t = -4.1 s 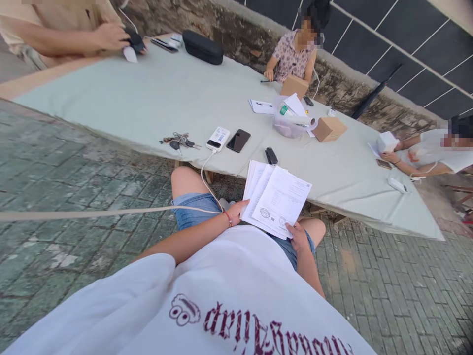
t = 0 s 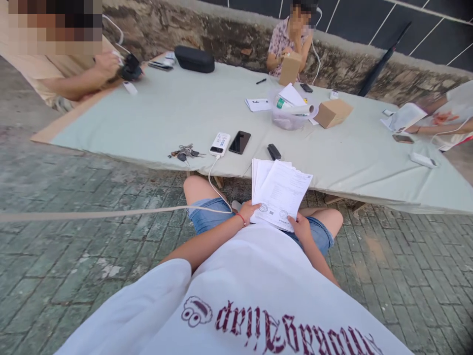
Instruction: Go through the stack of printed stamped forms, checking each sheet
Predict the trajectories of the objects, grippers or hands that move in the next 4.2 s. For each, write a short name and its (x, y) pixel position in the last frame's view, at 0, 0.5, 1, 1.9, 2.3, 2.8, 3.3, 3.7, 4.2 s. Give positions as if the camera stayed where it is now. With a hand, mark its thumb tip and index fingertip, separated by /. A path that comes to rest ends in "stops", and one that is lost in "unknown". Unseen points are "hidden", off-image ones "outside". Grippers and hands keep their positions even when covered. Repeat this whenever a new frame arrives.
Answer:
stack of printed stamped forms: (280, 194) (277, 193) (275, 194) (285, 149) (284, 146) (285, 158) (285, 174) (287, 196) (284, 197)
left hand: (265, 205)/(263, 202) (262, 199)/(262, 200) (264, 198)/(262, 194) (272, 156)/(268, 143) (274, 157)/(271, 142) (274, 165)/(272, 155) (279, 175)/(277, 174) (271, 187)/(272, 191) (271, 186)/(272, 190)
right hand: (288, 216)/(286, 214) (290, 216)/(288, 213) (287, 195)/(285, 195) (294, 160)/(294, 150) (292, 159)/(291, 151) (290, 165)/(289, 155) (304, 175)/(299, 176) (305, 195)/(301, 201) (301, 195)/(299, 197)

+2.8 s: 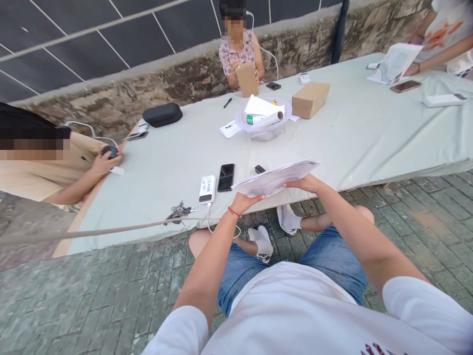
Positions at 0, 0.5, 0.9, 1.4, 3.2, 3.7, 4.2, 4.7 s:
stack of printed stamped forms: (276, 179) (283, 196) (296, 215) (294, 216) (295, 202) (290, 207) (287, 214) (287, 218)
left hand: (266, 194)/(261, 180) (275, 203)/(275, 198) (276, 212)/(278, 214) (275, 212)/(278, 214) (277, 210)/(278, 216) (272, 213)/(274, 218) (271, 215)/(275, 221) (270, 219)/(273, 225)
right hand: (283, 186)/(279, 173) (304, 189)/(300, 189) (316, 207)/(314, 213) (313, 206)/(311, 207) unknown

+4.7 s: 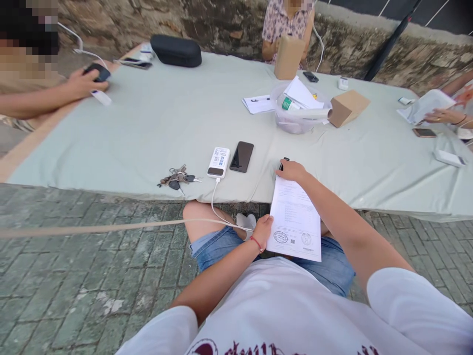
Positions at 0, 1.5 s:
right hand: (276, 171)/(280, 164) (289, 192)/(277, 175)

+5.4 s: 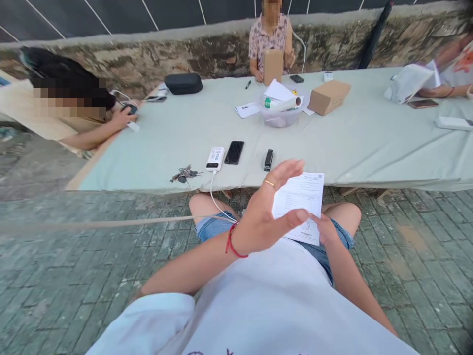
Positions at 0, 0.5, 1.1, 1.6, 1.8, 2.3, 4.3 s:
stack of printed stamped forms: (299, 205) (300, 204) (289, 204) (304, 201) (304, 202) (293, 202) (294, 203)
left hand: (296, 197)/(290, 177) (279, 204)/(281, 210) (269, 207)/(268, 207) (271, 215)/(270, 213) (269, 210)/(270, 211) (266, 208)/(268, 210) (272, 214)/(272, 211)
right hand: (307, 214)/(307, 210) (309, 212)/(309, 208) (301, 215)/(301, 210) (320, 214)/(321, 211) (317, 214)/(318, 211) (306, 217)/(307, 211) (311, 217)/(310, 212)

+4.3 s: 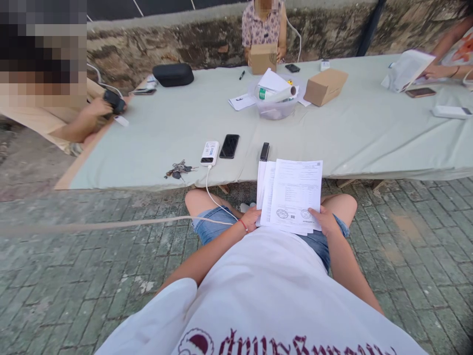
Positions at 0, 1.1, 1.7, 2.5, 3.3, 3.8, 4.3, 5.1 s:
stack of printed stamped forms: (290, 196) (289, 194) (282, 194) (310, 175) (300, 146) (299, 150) (291, 138) (299, 138)
left hand: (270, 208)/(269, 205) (268, 206)/(269, 204) (269, 205)/(271, 204) (290, 181)/(283, 173) (275, 158)/(275, 146) unknown
right hand: (308, 210)/(307, 205) (312, 202)/(314, 202) (302, 204)/(305, 206) (321, 184)/(325, 175) (297, 150)/(299, 139) (294, 158)/(295, 147) (295, 154)/(294, 150) (292, 160)/(296, 145)

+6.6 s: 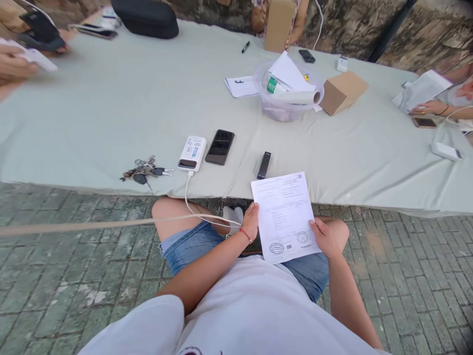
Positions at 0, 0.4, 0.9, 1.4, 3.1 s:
stack of printed stamped forms: (285, 217) (286, 218) (294, 226) (301, 230) hidden
left hand: (261, 202)/(264, 202) (263, 201)/(269, 200) (277, 203)/(282, 203) (280, 203)/(288, 203) unknown
right hand: (310, 221)/(306, 222) (311, 219)/(307, 220) (301, 181)/(295, 172) (291, 183)/(283, 180) (278, 179)/(266, 168)

